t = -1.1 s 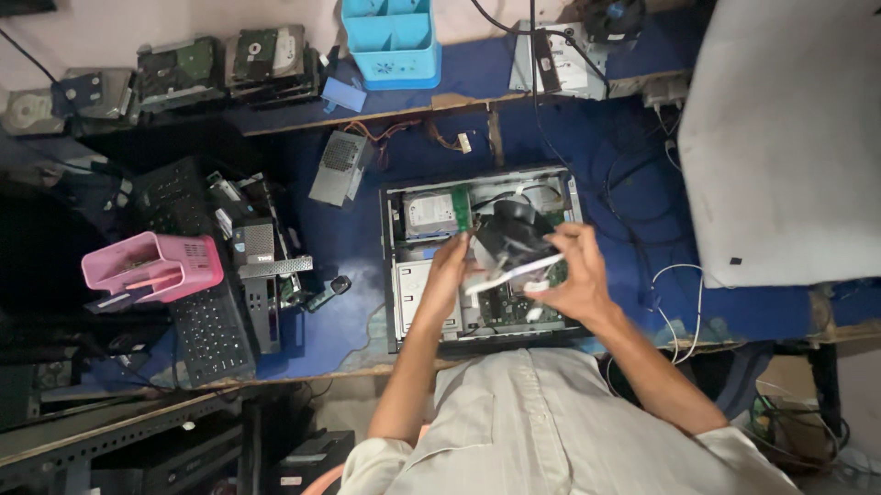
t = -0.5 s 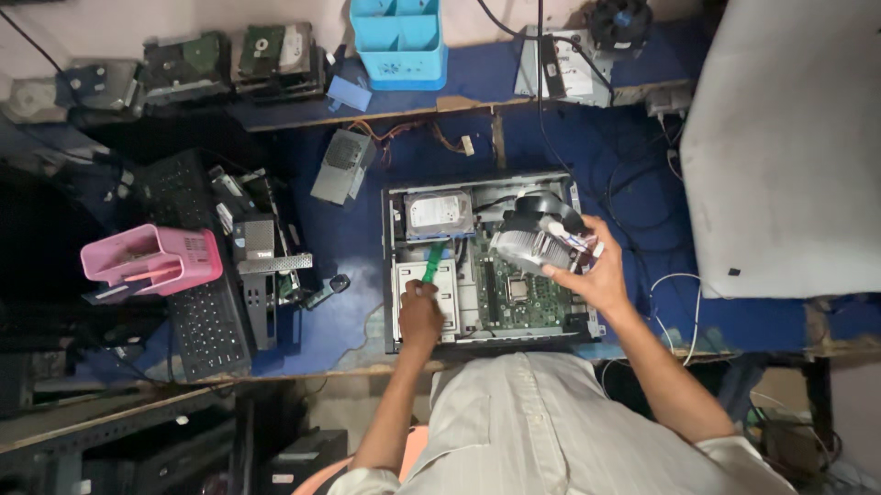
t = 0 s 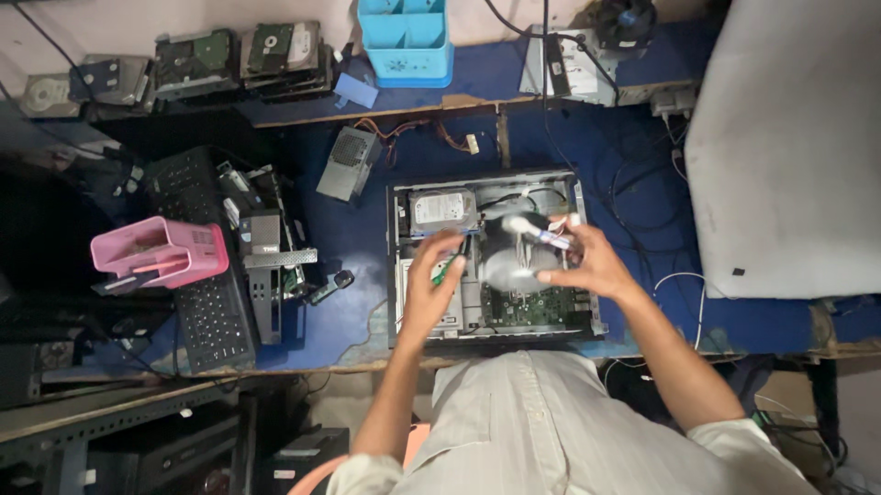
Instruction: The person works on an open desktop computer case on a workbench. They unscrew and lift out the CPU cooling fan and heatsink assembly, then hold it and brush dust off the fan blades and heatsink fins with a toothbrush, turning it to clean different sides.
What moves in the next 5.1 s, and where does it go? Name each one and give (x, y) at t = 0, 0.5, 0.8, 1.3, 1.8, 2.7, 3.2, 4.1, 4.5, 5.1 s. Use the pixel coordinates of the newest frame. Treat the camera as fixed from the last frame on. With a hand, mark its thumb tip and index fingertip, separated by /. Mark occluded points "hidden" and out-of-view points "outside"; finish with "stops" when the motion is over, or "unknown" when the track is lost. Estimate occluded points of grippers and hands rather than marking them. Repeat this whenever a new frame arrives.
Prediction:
CPU fan and heatsink assembly: (524, 257) (518, 305) (514, 341) (515, 339) (519, 335) (519, 331) (520, 334) (522, 338) (521, 338) (503, 279)
white and blue toothbrush: (542, 235) (525, 269) (511, 297) (582, 261) (553, 263) (528, 296) (542, 277) (554, 276) (550, 276) (567, 262)
left hand: (462, 264)/(461, 242) (543, 276)/(563, 253) (525, 282)/(531, 282) (509, 281)/(523, 278) (521, 276)/(521, 269) (506, 270)/(515, 264) (504, 265)/(515, 270) (504, 267)/(513, 273) (502, 266)/(507, 274) (453, 231)/(466, 232)
right hand: (542, 278)/(547, 225) (536, 318)/(520, 265) (531, 341)/(518, 303) (564, 284)/(542, 295) (553, 282)/(540, 287) (552, 299)/(549, 298) (567, 285)/(555, 271) (578, 287)/(565, 281) (578, 286)/(570, 279) (567, 262)/(549, 273)

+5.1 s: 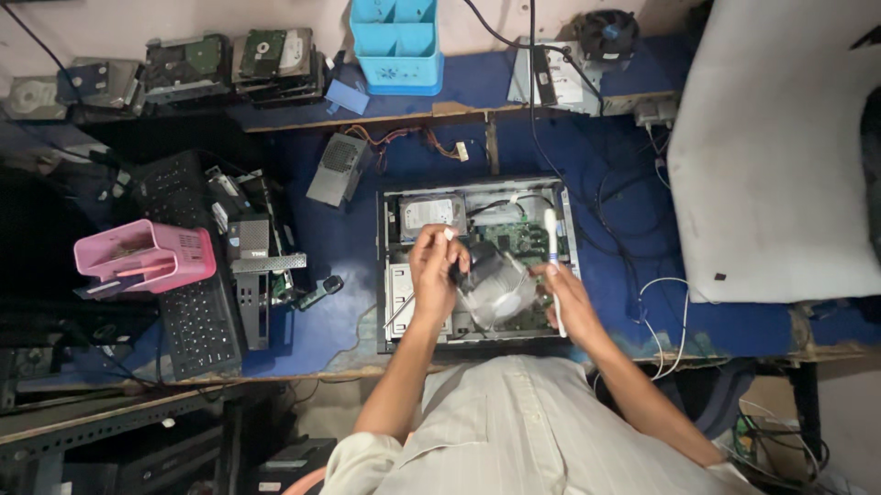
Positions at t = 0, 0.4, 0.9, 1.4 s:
CPU fan and heatsink assembly: (493, 285) (519, 283) (525, 273) (518, 294)
white and blue toothbrush: (555, 268) (559, 266) (590, 262) (579, 298)
left hand: (443, 236)/(456, 237) (487, 271)/(494, 250) (499, 261)/(494, 250) (492, 285)/(497, 262)
right hand: (555, 268)/(538, 279) (551, 260)/(536, 264) (548, 283)/(567, 280) (540, 320)/(559, 293)

